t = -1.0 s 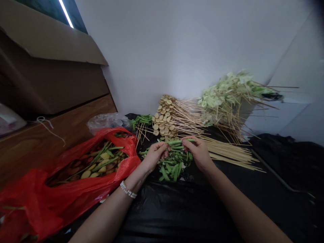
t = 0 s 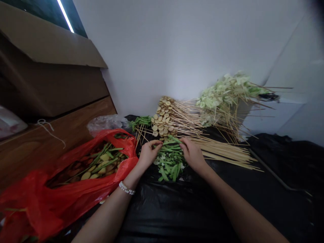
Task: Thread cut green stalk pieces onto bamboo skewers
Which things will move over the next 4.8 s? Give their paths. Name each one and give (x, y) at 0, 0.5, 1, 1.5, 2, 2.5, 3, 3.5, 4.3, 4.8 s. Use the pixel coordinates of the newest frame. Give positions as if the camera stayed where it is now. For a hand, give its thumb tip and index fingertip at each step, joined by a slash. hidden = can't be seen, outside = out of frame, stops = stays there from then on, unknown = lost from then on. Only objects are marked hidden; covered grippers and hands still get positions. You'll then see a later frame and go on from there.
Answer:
green stalk piece: (175, 140) hidden hidden hidden (170, 149) (170, 148) (152, 148) hidden hidden hidden
green stalk piece: hidden hidden hidden hidden hidden hidden (171, 146) (177, 141) (170, 147) (171, 148)
left hand: (162, 144)/(162, 144) (172, 154)/(172, 156) (172, 150)/(172, 158) (172, 149)/(171, 157) (162, 141)/(165, 147) (171, 147)/(172, 150) (153, 142)/(155, 138) (159, 139)/(157, 143) (170, 147)/(170, 149) (171, 156)/(174, 151)
right hand: (180, 144)/(178, 144) (175, 153)/(173, 154) (174, 153)/(173, 156) (174, 152)/(172, 156) (174, 151)/(172, 148) (173, 148)/(171, 143) (172, 156)/(170, 156) (187, 139)/(184, 140) (175, 150)/(170, 145) (175, 151)/(173, 153)

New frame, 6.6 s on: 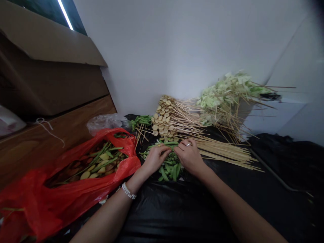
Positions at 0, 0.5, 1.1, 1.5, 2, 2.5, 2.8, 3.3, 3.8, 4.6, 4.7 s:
green stalk piece: (172, 148) (172, 150) (183, 145) (176, 149) (171, 153) (171, 147) (154, 148) (166, 149) (159, 149) hidden hidden
left hand: (172, 151)/(173, 152) (172, 150)/(172, 156) (171, 148)/(168, 155) (175, 154)/(175, 155) (172, 155)/(173, 157) (173, 149)/(172, 152) (159, 140)/(159, 145) (165, 143)/(165, 145) (162, 151)/(163, 151) (169, 152)/(171, 150) (165, 150)/(166, 149)
right hand: (176, 151)/(176, 152) (175, 151)/(172, 154) (192, 134)/(192, 134) (181, 141)/(180, 141) (175, 154)/(174, 155) (175, 149)/(172, 151) (176, 150)/(170, 145) (173, 150)/(172, 140) (176, 147)/(174, 140) (177, 147)/(175, 147) (184, 140)/(182, 142)

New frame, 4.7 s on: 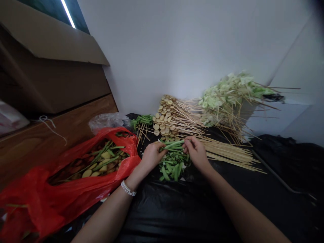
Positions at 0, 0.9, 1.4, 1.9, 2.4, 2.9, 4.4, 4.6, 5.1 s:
long green stalk: (174, 144) (171, 146) (176, 146) (173, 149) (173, 148) (187, 140) hidden hidden (180, 151)
left hand: (166, 150)/(167, 149) (172, 148)/(171, 153) (171, 152)/(174, 152) (169, 151)/(170, 156) (167, 149)/(169, 155) (173, 151)/(174, 146) (172, 152)/(169, 158) (173, 151)/(170, 158) (172, 150)/(172, 149)
right hand: (185, 140)/(183, 142) (175, 151)/(172, 145) (176, 151)/(173, 149) (174, 152)/(175, 153) (177, 151)/(175, 150) (200, 133)/(200, 133) (175, 152)/(175, 155) (174, 153)/(171, 153) (190, 135)/(188, 135)

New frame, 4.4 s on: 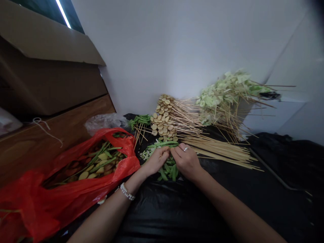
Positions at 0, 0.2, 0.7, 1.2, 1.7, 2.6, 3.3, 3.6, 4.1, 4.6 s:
long green stalk: hidden hidden (178, 151) (174, 152) (167, 155) (161, 155) hidden hidden hidden hidden
left hand: (170, 152)/(167, 158) (171, 151)/(168, 158) (170, 150)/(170, 149) (175, 155)/(174, 158) unknown
right hand: (173, 152)/(173, 155) (172, 153)/(169, 153) (188, 134)/(186, 135) (179, 141)/(178, 142) (180, 139)/(181, 142) (169, 150)/(172, 148) (179, 143)/(179, 142) (179, 143)/(178, 143) (178, 144)/(177, 144) (171, 151)/(169, 145)

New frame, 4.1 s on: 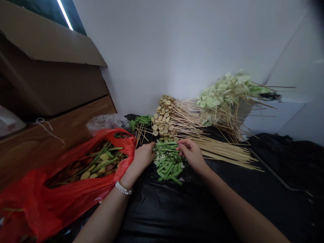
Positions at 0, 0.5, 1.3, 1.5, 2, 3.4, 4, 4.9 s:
short green stalk piece: hidden (161, 140) (167, 143) hidden hidden hidden hidden hidden
left hand: (156, 152)/(157, 147) (164, 142)/(163, 136) (162, 145)/(163, 138) (166, 147)/(167, 146) (171, 154)/(175, 154) (171, 151)/(172, 152) (173, 151)/(173, 156) (171, 149)/(173, 151)
right hand: (179, 144)/(178, 144) (172, 151)/(170, 146) (182, 147)/(178, 146) (180, 148)/(177, 147) (175, 152)/(174, 153) (179, 146)/(174, 140) (175, 151)/(171, 152) (181, 141)/(180, 140)

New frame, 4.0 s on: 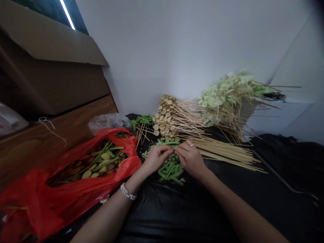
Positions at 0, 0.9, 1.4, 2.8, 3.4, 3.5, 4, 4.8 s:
green stalk piece: (174, 151) (175, 150) (174, 148) (156, 150) (154, 147) (154, 147) (153, 144) (158, 147)
left hand: (174, 151)/(174, 156) (173, 149)/(174, 151) (173, 148)/(171, 151) (159, 139)/(160, 141) (157, 137)/(159, 140) (157, 136)/(158, 139) (165, 141)/(163, 145) (173, 153)/(173, 155)
right hand: (177, 151)/(173, 152) (182, 141)/(182, 140) (178, 144)/(180, 145) (181, 150)/(180, 152) (184, 144)/(181, 145) (187, 142)/(183, 143) (189, 140)/(185, 138) (175, 152)/(174, 152)

